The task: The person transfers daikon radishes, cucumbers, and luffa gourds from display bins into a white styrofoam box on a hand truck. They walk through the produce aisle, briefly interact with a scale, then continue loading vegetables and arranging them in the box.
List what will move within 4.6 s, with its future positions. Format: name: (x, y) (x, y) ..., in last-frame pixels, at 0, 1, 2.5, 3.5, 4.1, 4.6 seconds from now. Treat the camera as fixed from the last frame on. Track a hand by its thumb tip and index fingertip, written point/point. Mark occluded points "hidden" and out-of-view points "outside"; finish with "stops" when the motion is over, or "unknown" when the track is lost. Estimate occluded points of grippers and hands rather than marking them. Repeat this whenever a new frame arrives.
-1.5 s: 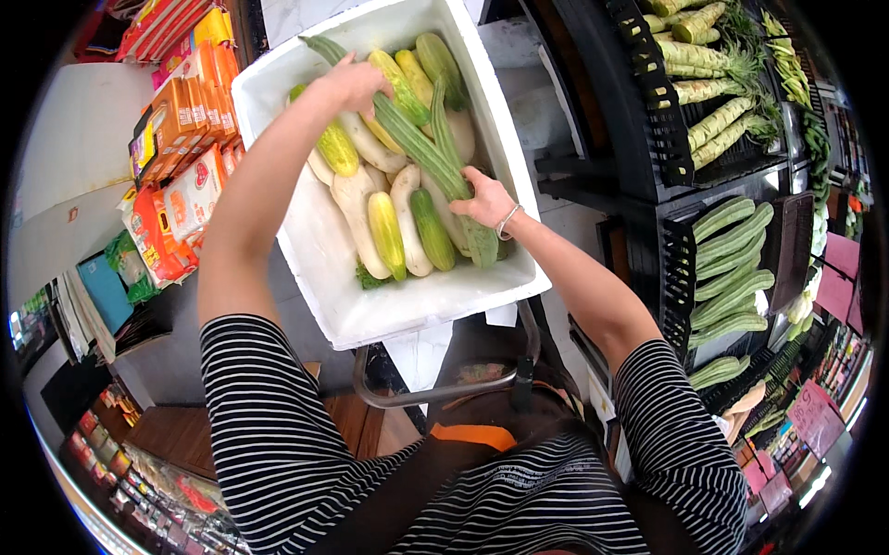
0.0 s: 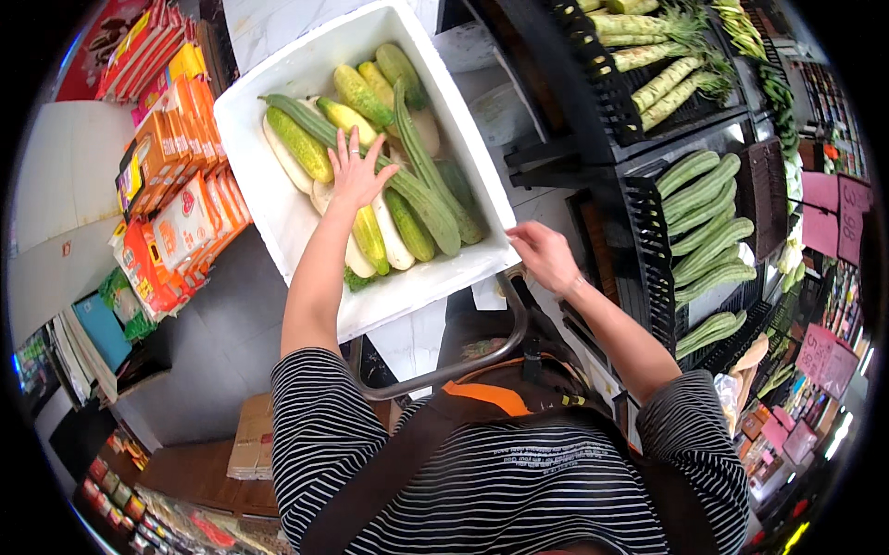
bunch of green luffa gourds: (714, 280) (734, 293) (676, 363) (302, 194) (358, 165) (361, 170)
pair of ridged luffa gourds: (710, 332) (710, 332) (756, 329) (540, 268) (536, 261) (522, 257)
left hand: (393, 165)/(381, 135) (691, 307)/(703, 283) (661, 420)/(642, 335) (277, 201)/(319, 194) (327, 162)/(380, 164) (325, 174)/(374, 162)
right hand: (516, 241)/(514, 231) (687, 323)/(689, 347) (744, 367)/(745, 338) (575, 371)/(562, 291) (563, 367)/(555, 291) (542, 352)/(540, 280)

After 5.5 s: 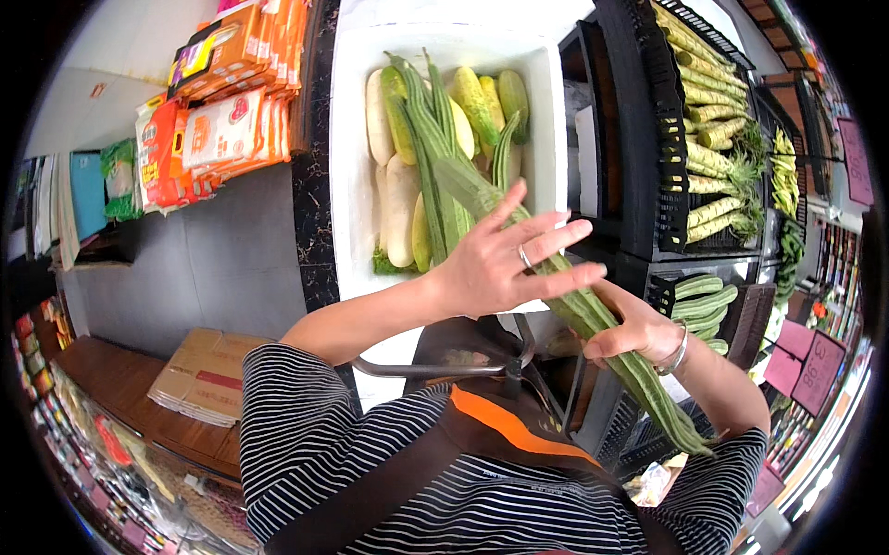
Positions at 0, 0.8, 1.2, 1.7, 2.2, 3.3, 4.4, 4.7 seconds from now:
bunch of green luffa gourds: (431, 173) (385, 141) (390, 149) (386, 147) (381, 159) (384, 132) stops
pair of ridged luffa gourds: (569, 291) (447, 182) stops
left hand: (557, 280)/(595, 270) (400, 158)/(364, 135) (402, 156)/(365, 138) (390, 146)/(354, 130) (379, 136)/(358, 121) (674, 215)/(668, 201) (673, 301)/(682, 259) (701, 303)/(689, 291)
right hand: (590, 348)/(566, 306) (502, 217)/(478, 246) (535, 280)/(512, 295) (524, 301)/(509, 309) (522, 312)/(511, 313) (682, 356)/(677, 354) (665, 344)/(667, 355) (665, 358)/(669, 360)

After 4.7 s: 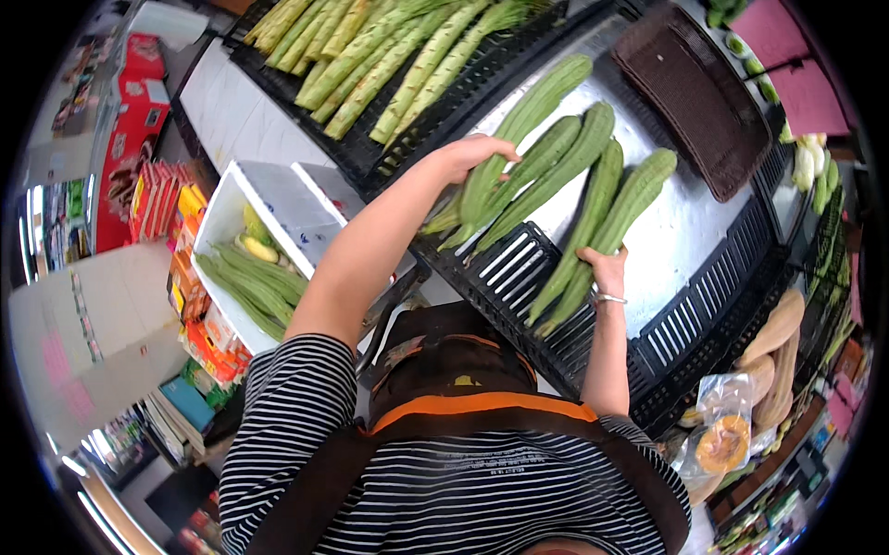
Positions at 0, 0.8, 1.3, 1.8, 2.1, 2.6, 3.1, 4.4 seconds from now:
bunch of green luffa gourds: (507, 146) (242, 362) (213, 337) (219, 276) (235, 282) stops
bunch of ridged luffa gourds: (604, 229) (622, 262) (532, 310) (292, 328) (247, 317) (260, 310) (272, 279) (278, 249)
left hand: (519, 159)/(513, 157) (238, 379)/(263, 354) (208, 343)/(234, 320) (224, 292)/(241, 282) (217, 287)/(236, 286) (239, 295)/(270, 288) (276, 312)/(293, 277) (253, 304)/(255, 300)
right hand: (581, 250)/(616, 240) (654, 254)/(636, 240) (596, 288)/(576, 240) (358, 351)/(373, 290) (282, 344)/(297, 310) (271, 326)/(285, 309) (263, 258)/(274, 257) (589, 230)/(593, 240)

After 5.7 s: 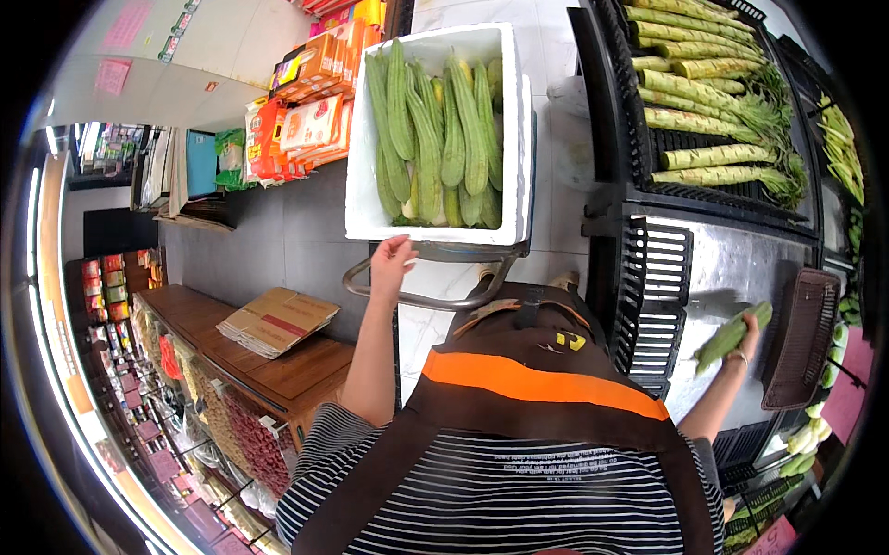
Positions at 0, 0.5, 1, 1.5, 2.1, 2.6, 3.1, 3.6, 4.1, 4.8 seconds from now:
bunch of green luffa gourds: (393, 114) (393, 114) (394, 105) (304, 90) (304, 90) (304, 90) (353, 78) (359, 81) (367, 85) (377, 91)
pair of green luffa gourds: (732, 336) (650, 246) (461, 130) (478, 131) (470, 128) (470, 125) (449, 117) (448, 117) (449, 115) (441, 113)
long green luffa gourd: hidden (390, 120) (390, 132) (242, 122) (400, 108) (407, 119) (407, 119) (407, 119) (381, 104) (409, 139)
left hand: (409, 242)/(408, 240) (392, 145)/(380, 137) (390, 102)/(375, 103) (278, 113)/(261, 104) (405, 148)/(412, 145) (386, 133)/(393, 118) (399, 92)/(389, 87) (388, 88)/(372, 70) (383, 83)/(374, 63) (416, 124)/(404, 104)
right hand: (745, 313)/(736, 313) (692, 309)/(691, 262) (480, 136)/(488, 132) (484, 146)/(508, 127) (472, 145)/(507, 120) (483, 151)/(516, 130) (483, 179)/(512, 158) stops

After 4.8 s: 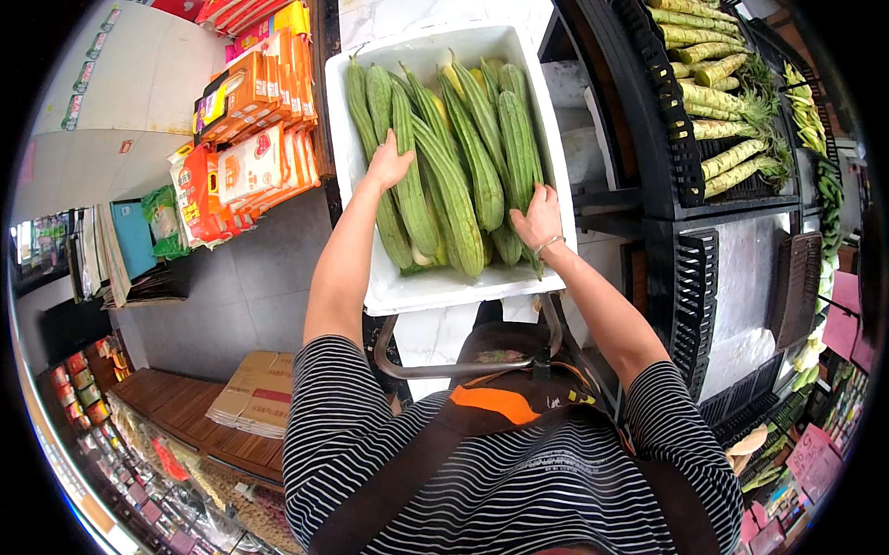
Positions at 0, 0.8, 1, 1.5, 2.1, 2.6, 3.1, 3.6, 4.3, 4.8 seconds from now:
pair of green luffa gourds: (520, 160) (519, 146) (515, 147) (460, 139) (469, 153) stops
long green luffa gourd: (408, 173) (406, 159) (406, 159) (406, 159) (400, 156) (480, 136) (380, 185) (420, 180) (415, 174) (415, 187)
left hand: (413, 153)/(387, 128) (446, 212)/(435, 194) (455, 218)/(446, 200) (425, 248)/(413, 233) (415, 183)/(387, 179) (500, 155)/(471, 161) (389, 198)/(381, 193) (422, 196)/(406, 188) (424, 201)/(402, 194) (399, 243)/(397, 233)
right hand: (516, 212)/(539, 182) (517, 203)/(540, 164) (515, 204)/(536, 164) (458, 181)/(484, 145) (559, 296)/(566, 283) (580, 290)/(590, 272) (596, 302)/(602, 289) (587, 305)/(591, 293) (574, 298)/(578, 288) (565, 296)/(567, 300)

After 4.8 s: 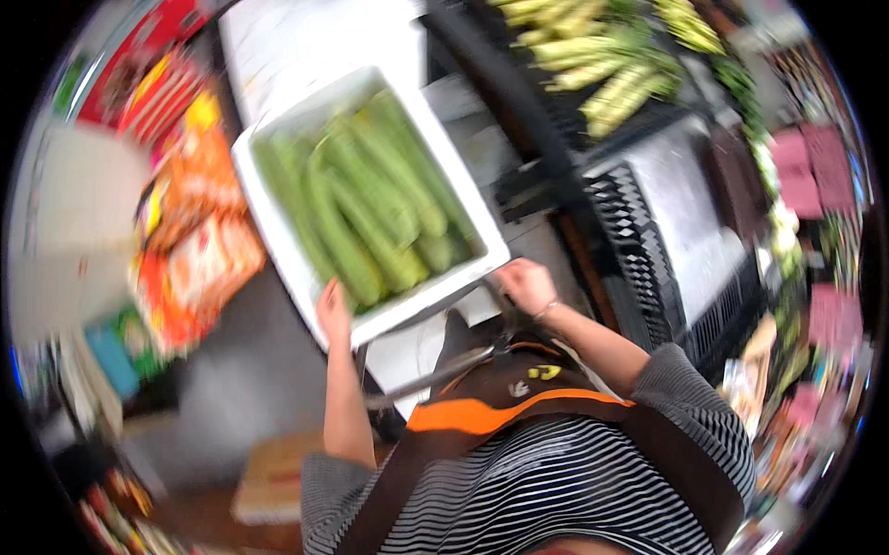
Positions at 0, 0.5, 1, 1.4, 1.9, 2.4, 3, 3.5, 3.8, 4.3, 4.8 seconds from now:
long green luffa gourd: (333, 229) (333, 229) (333, 229) (333, 229) (334, 226) (335, 218) (331, 277) (297, 240) (282, 235) (303, 228) (301, 216)
left hand: (338, 287)/(335, 280) (537, 309)/(529, 246) (437, 312)/(420, 298) (416, 257)/(372, 258) (364, 282)/(332, 270) (369, 265)/(341, 263) (342, 333)/(360, 306) (326, 310)/(332, 279) (324, 283)/(313, 273) (340, 270)/(334, 263) (342, 274)/(322, 268)
right hand: (499, 274)/(504, 278) (516, 247)/(460, 255) (540, 328)/(526, 322) (565, 329)/(559, 329) (560, 333)/(556, 333) (547, 337)/(544, 334) (540, 336)/(538, 332) (545, 337)/(542, 334) (544, 342)/(541, 339) stops

